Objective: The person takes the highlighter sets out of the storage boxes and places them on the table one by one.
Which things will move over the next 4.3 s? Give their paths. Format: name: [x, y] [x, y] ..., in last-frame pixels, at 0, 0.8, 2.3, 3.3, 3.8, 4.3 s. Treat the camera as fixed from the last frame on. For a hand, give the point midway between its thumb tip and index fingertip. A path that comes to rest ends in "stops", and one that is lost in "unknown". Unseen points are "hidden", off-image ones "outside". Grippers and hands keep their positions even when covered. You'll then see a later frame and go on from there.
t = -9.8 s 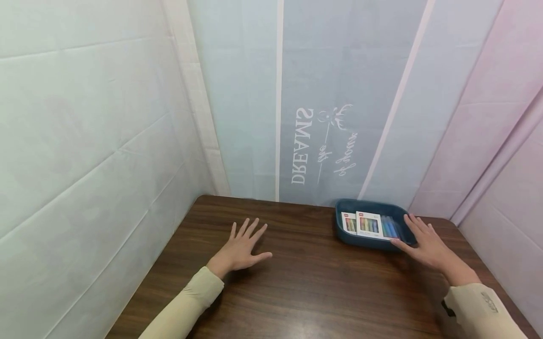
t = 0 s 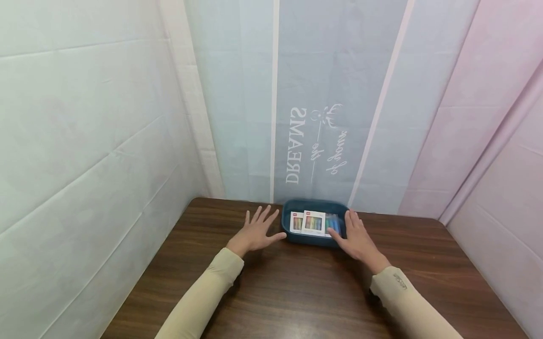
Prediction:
teal plastic storage box: [316, 223] [311, 224] [306, 219] stops
right hand: [344, 223] [338, 223] [333, 218] stops

